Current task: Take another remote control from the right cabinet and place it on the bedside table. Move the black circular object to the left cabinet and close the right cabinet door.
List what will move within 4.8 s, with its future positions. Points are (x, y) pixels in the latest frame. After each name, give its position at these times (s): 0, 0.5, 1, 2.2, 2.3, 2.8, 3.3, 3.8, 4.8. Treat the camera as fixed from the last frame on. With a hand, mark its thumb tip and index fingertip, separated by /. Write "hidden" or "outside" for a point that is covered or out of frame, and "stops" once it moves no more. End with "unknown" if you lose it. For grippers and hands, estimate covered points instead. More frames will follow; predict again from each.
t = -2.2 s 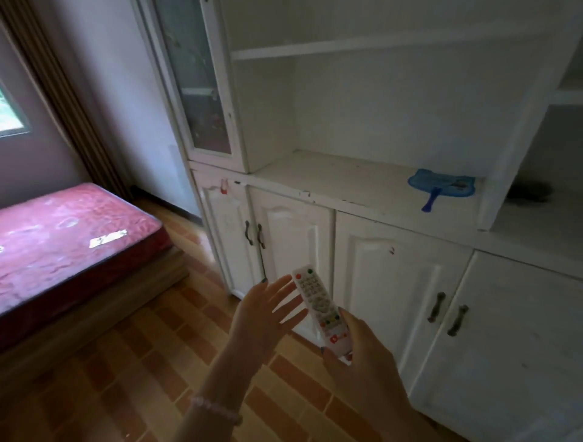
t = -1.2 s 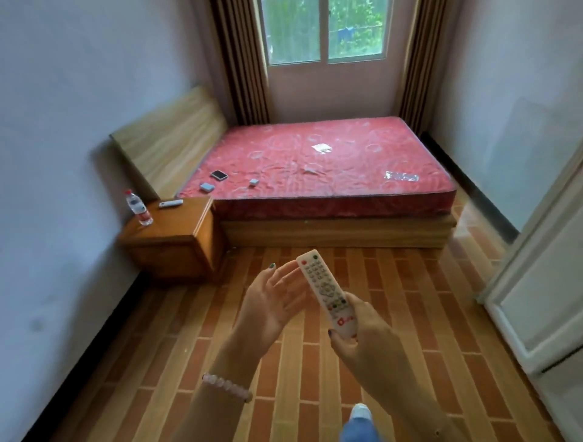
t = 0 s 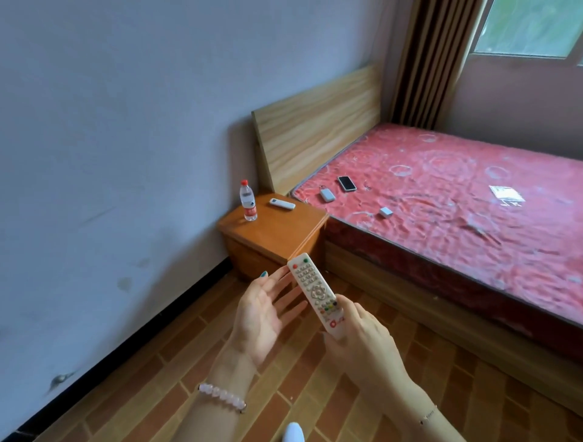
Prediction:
white TV remote with colored buttons: (318, 294) (288, 231) (288, 199) (278, 212) stops
left hand: (268, 273)/(292, 266) (255, 214)/(270, 217) (264, 194)/(272, 198) (263, 208)/(268, 213) (264, 208)/(269, 212) (263, 206)/(268, 209) (276, 167)/(272, 162) (270, 143)/(269, 134) (335, 138)/(348, 130)
right hand: (321, 328)/(332, 287) (291, 248)/(299, 229) (291, 205)/(294, 195) (284, 217)/(284, 211) (285, 217)/(285, 212) (287, 220)/(287, 210) (293, 169)/(297, 161) (297, 140)/(304, 136) (355, 154)/(378, 137)

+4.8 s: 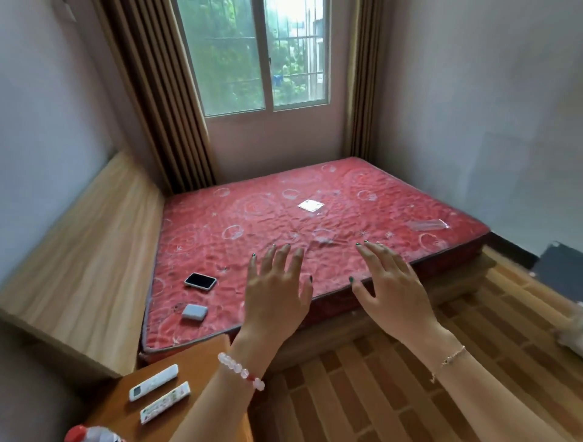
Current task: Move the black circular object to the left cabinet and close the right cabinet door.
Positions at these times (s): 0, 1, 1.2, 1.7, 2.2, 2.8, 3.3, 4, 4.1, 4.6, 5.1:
left hand: (307, 278)/(297, 254) outside outside unknown
right hand: (350, 280)/(358, 245) outside unknown

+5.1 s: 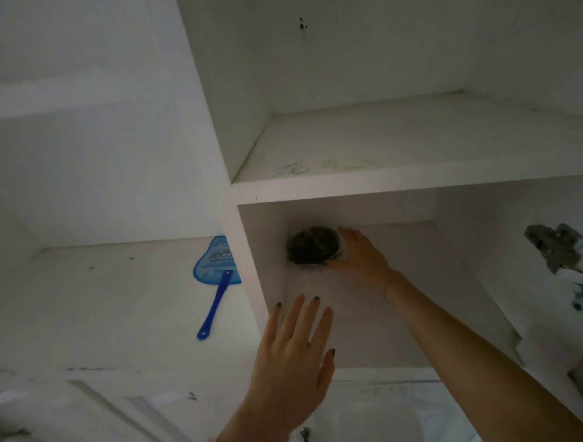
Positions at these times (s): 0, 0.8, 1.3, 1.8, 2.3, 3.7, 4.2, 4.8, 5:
black round object in clear plastic wrap: (313, 246) (314, 247) (342, 273) (352, 294) (370, 337) outside (43, 420) outside outside
left hand: (331, 352)/(326, 316) (330, 362)/(321, 326) (337, 377)/(329, 340) (325, 395)/(323, 358) (358, 364)/(342, 308) outside/(219, 434) (10, 427)/(47, 416) outside outside
right hand: (319, 258)/(331, 234) (333, 256)/(337, 259) (376, 288)/(378, 288) (368, 301)/(377, 309) (401, 351)/(398, 343) outside/(282, 435) (186, 425)/(200, 377) (13, 349)/(27, 328) outside

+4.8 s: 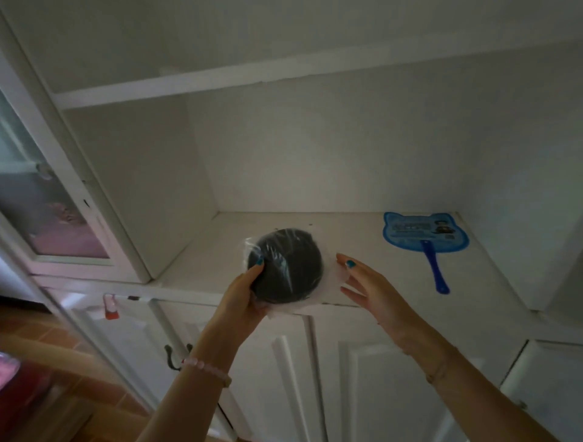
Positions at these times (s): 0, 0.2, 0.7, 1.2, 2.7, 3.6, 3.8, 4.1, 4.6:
black round object in clear plastic wrap: (285, 265) (273, 262) (256, 248) (249, 238) (232, 221) (228, 217) stops
left hand: (264, 265)/(278, 265) (245, 257)/(260, 256) (232, 247)/(239, 246) (227, 240)/(233, 234) (196, 236)/(195, 225) (195, 227)/(196, 217) (211, 231)/(211, 219) (226, 236)/(229, 221) (247, 316)/(249, 287)
right hand: (346, 265)/(334, 254) (305, 253)/(295, 243) (278, 233)/(268, 231) (266, 221)/(257, 224) (224, 233)/(225, 219) (225, 223)/(234, 198) (242, 228)/(255, 202) (268, 239)/(284, 212) (329, 328)/(355, 293)

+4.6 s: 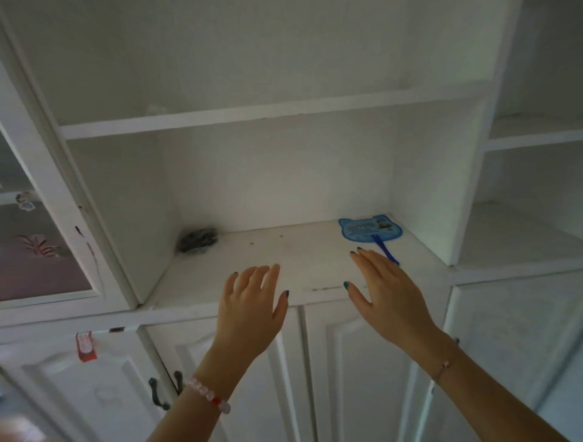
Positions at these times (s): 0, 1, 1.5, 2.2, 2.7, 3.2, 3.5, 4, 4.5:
left hand: (283, 291)/(273, 274) outside outside outside outside outside/(577, 133) (508, 150)/(479, 138) (471, 156)/(445, 146) (466, 160)/(440, 151)
right hand: (349, 282)/(355, 260) outside unknown

